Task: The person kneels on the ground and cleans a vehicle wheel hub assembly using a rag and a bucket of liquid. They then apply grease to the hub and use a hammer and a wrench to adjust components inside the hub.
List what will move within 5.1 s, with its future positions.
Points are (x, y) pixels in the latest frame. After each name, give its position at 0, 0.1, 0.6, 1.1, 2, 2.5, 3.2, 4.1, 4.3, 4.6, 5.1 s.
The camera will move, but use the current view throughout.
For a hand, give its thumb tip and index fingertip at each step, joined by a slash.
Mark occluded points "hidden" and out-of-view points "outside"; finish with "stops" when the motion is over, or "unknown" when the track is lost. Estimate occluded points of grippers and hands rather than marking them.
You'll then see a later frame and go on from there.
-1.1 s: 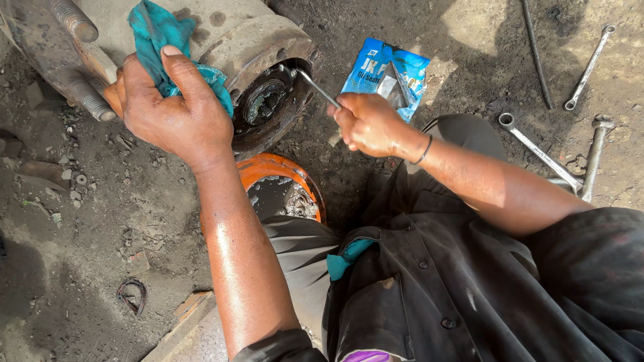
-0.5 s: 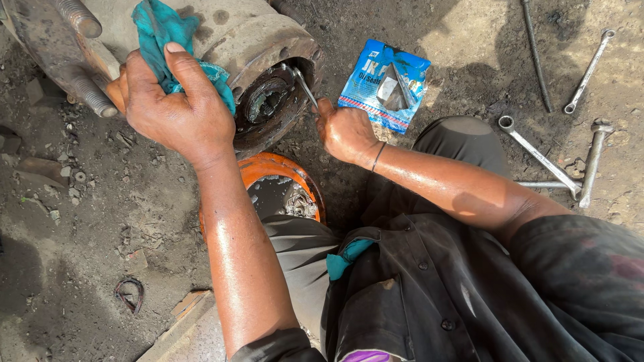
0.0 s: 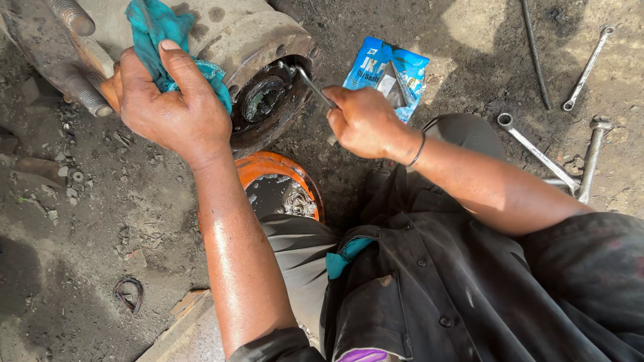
left hand: (168, 45)/(164, 74) (167, 46)/(163, 73) (166, 45)/(164, 71) (165, 46)/(162, 66) (170, 44)/(170, 59) (170, 44)/(169, 65) (169, 45)/(168, 65) (166, 45)/(165, 67) (167, 45)/(167, 65) stops
right hand: (341, 113)/(333, 94) (330, 120)/(324, 95) (330, 115)/(321, 101) (334, 121)/(327, 94) (338, 113)/(330, 86) (328, 113)/(314, 87) (329, 118)/(317, 84) (321, 124)/(314, 94) (324, 120)/(316, 93) (327, 111)/(318, 110) (336, 119)/(330, 117)

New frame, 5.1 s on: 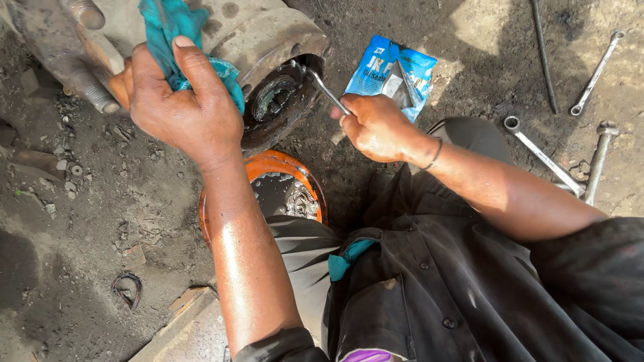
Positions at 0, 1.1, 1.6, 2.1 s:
small metal wrench: (329, 93) (333, 107) (514, 62) hidden
right hand: (344, 119)/(338, 117) (344, 129)/(343, 132) (500, 78)/(498, 83) (554, 184)/(567, 187)

